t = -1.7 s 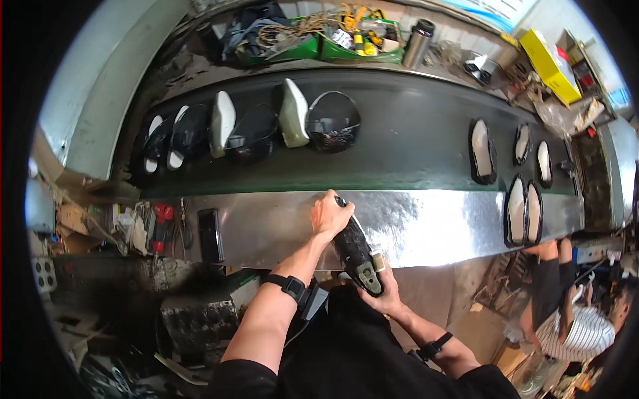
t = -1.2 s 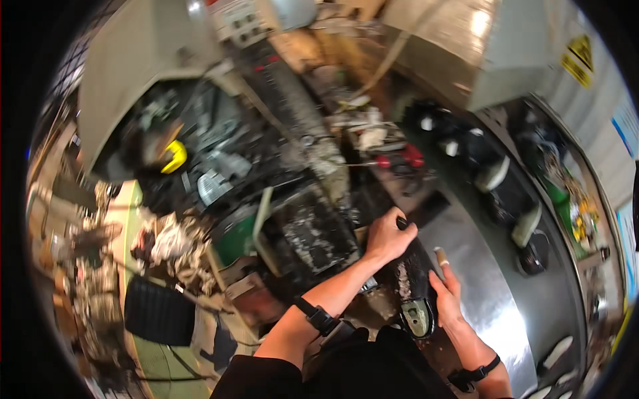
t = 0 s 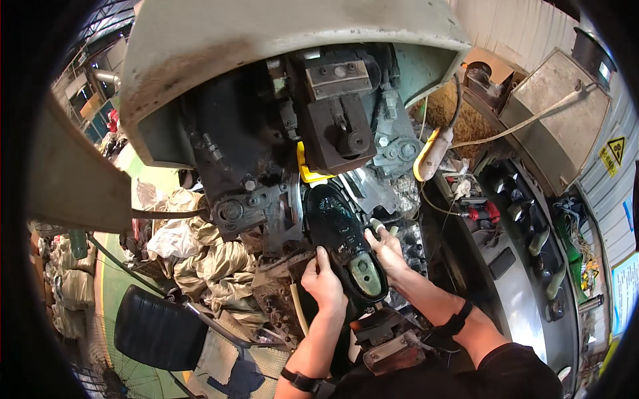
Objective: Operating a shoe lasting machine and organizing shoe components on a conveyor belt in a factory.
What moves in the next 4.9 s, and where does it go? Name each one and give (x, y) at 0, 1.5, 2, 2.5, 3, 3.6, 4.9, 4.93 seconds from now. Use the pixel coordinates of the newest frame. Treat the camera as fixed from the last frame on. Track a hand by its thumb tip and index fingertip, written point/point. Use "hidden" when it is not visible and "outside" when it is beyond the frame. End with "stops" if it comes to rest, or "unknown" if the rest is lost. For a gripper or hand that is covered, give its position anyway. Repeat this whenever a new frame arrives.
black shoe on green last: (344, 239) (344, 247) (342, 246) (342, 246) (318, 345) (502, 310) (561, 367) (561, 367)
green shoe last with white insole: (555, 283) (555, 283) (555, 283) (555, 283) (555, 283) (555, 283) (558, 300) (558, 303)
glossy black shoe upper: (555, 310) (555, 310) (555, 310) (555, 310) (555, 310) (555, 310) (563, 349) (559, 352)
left hand: (319, 249)/(329, 251) (317, 257)/(329, 254) (348, 311)/(344, 303) (354, 334)/(348, 323) (245, 321)/(258, 308) (491, 270)/(491, 275) (547, 318)/(549, 299) (546, 318)/(548, 300)
right hand: (365, 231)/(369, 220) (368, 238)/(367, 230) (439, 270)/(447, 262) (441, 274)/(441, 273) (388, 388)/(386, 336) (516, 334)/(532, 311) (547, 373)/(543, 372) (543, 378)/(538, 374)

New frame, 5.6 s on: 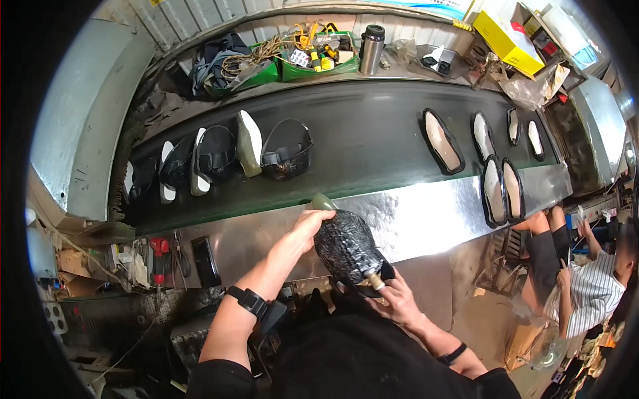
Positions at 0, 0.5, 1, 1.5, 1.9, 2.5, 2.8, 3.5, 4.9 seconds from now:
green shoe last with white insole: (341, 237) (351, 245) (298, 279) (207, 396) outside outside (194, 398) (196, 398) (196, 380)
glossy black shoe upper: (349, 249) (348, 243) (297, 274) (201, 385) outside (184, 395) (189, 392) (190, 391) (187, 381)
left hand: (333, 205)/(338, 213) (339, 207)/(318, 202) (263, 244)/(256, 245) outside outside outside outside outside outside
right hand: (372, 296)/(374, 277) (357, 284)/(372, 251) (310, 264)/(317, 246) outside/(181, 383) outside outside/(171, 392) outside/(170, 388) outside/(176, 398) (207, 331)/(204, 304)

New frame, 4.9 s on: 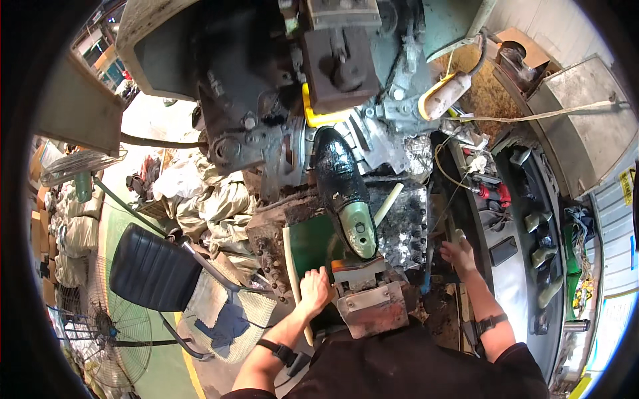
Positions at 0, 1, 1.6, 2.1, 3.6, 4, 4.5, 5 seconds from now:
green shoe last with white insole: (344, 193) (403, 327) (549, 363) (543, 372) (543, 372) (543, 372) (543, 372) hidden
glossy black shoe upper: (339, 178) (402, 301) (549, 364) (540, 374) (540, 374) (540, 374) (540, 374) hidden
green shoe last with white insole: (548, 293) (548, 293) (548, 293) (548, 293) (518, 348) (513, 348) (519, 337) (472, 288)
glossy black shoe upper: (543, 321) (543, 321) (543, 321) (543, 321) (523, 343) (515, 343) (519, 331) (473, 276)
left hand: (327, 283)/(322, 272) (429, 353)/(433, 288) (486, 321)/(494, 309) (515, 309)/(515, 302) (522, 321)/(519, 320) (517, 326)/(514, 315) (518, 312)/(515, 306) (471, 224)/(455, 215)
right hand: (449, 244)/(460, 237) (429, 330)/(449, 267) (549, 368)/(553, 380) (532, 336)/(531, 351) (486, 363)/(500, 360) (483, 361)/(499, 362) (495, 359)/(507, 349) (480, 275)/(482, 256)

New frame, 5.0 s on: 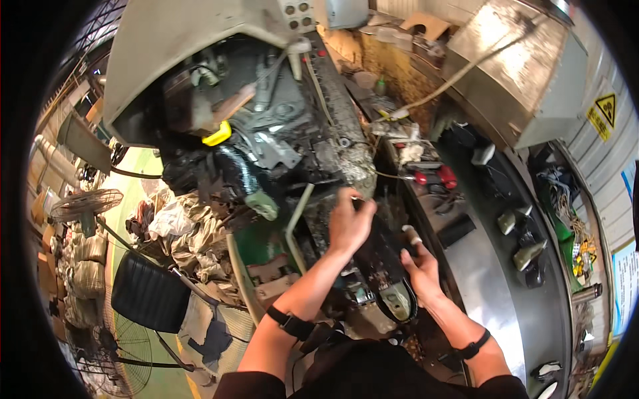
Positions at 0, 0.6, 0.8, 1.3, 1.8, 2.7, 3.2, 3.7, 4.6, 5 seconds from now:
green shoe last with white insole: (384, 264) (265, 206) (258, 197) (259, 194) (260, 195) (256, 196) (256, 196) (222, 262) (528, 340) (544, 363)
glossy black shoe upper: (379, 251) (259, 192) (253, 184) (256, 183) (260, 185) (257, 187) (257, 187) (205, 254) (531, 337) (546, 363)
left hand: (368, 201)/(352, 197) (238, 221)/(248, 212) (237, 203)/(249, 200) (244, 204)/(253, 206) (245, 205)/(255, 211) (250, 230)/(256, 231) (284, 292)/(278, 278) (170, 235)/(180, 221) (478, 300)/(478, 280) (493, 298)/(495, 285)
right hand: (402, 254)/(408, 235) (279, 197)/(294, 188) (272, 188)/(289, 181) (275, 184)/(294, 176) (279, 187)/(295, 179) (314, 189)/(322, 189) (348, 191)/(363, 185) (248, 297)/(243, 242) (529, 348)/(534, 349) (538, 342)/(548, 355)

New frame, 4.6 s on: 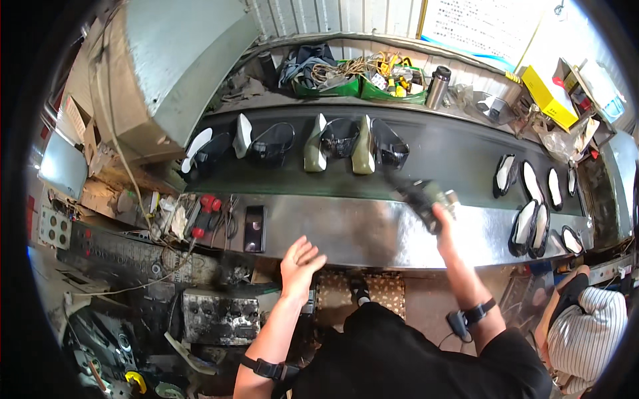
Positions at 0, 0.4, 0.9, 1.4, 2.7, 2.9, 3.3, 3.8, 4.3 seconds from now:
green shoe last with white insole: (424, 202) (480, 177) stops
glossy black shoe upper: (421, 200) (482, 176) stops
green shoe last with white insole: (363, 146) (363, 146) (373, 147) (386, 219) (380, 250) (348, 256) (243, 325) (178, 374) (170, 364)
glossy black shoe upper: (390, 146) (390, 146) (425, 153) (430, 216) (377, 245) (345, 252) (240, 314) (171, 365) (163, 354)
left hand: (320, 258)/(307, 240) (347, 221)/(338, 209) (379, 176)/(361, 153) (390, 266)/(403, 262) (375, 212)/(365, 209) (333, 215)/(325, 216) (177, 309)/(179, 312) (172, 398)/(169, 387) (162, 387)/(164, 380)
right hand: (434, 208)/(445, 195) (447, 175)/(471, 169) (448, 157)/(454, 157) (458, 234)/(446, 230) (380, 286)/(396, 257) (363, 277)/(372, 246) (235, 317)/(225, 295) (167, 372)/(165, 356) (156, 364)/(158, 347)

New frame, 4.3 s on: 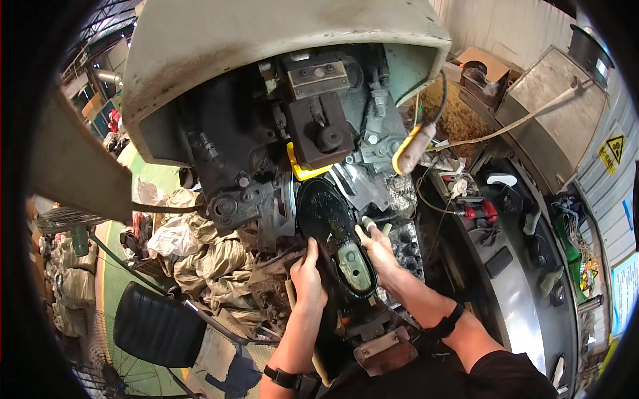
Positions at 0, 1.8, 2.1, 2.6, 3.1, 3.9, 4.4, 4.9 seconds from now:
green shoe last with white insole: (337, 237) (340, 247) (340, 247) (340, 247) (279, 361) (501, 345) (542, 335) (564, 347)
glossy black shoe upper: (329, 219) (331, 231) (331, 231) (331, 231) (272, 338) (490, 359) (544, 335) (564, 348)
left hand: (312, 242)/(323, 241) (296, 346)/(296, 344) (306, 326)/(303, 316) (343, 316)/(327, 311) (232, 374)/(197, 341) (470, 364)/(496, 356) (540, 325)/(554, 304) (504, 318)/(508, 306)
right hand: (357, 228)/(362, 219) (429, 292)/(427, 290) (446, 280)/(437, 283) (435, 264)/(439, 256) (406, 329)/(390, 282) (492, 360)/(513, 338) (523, 362)/(532, 355) (554, 344)/(562, 348)

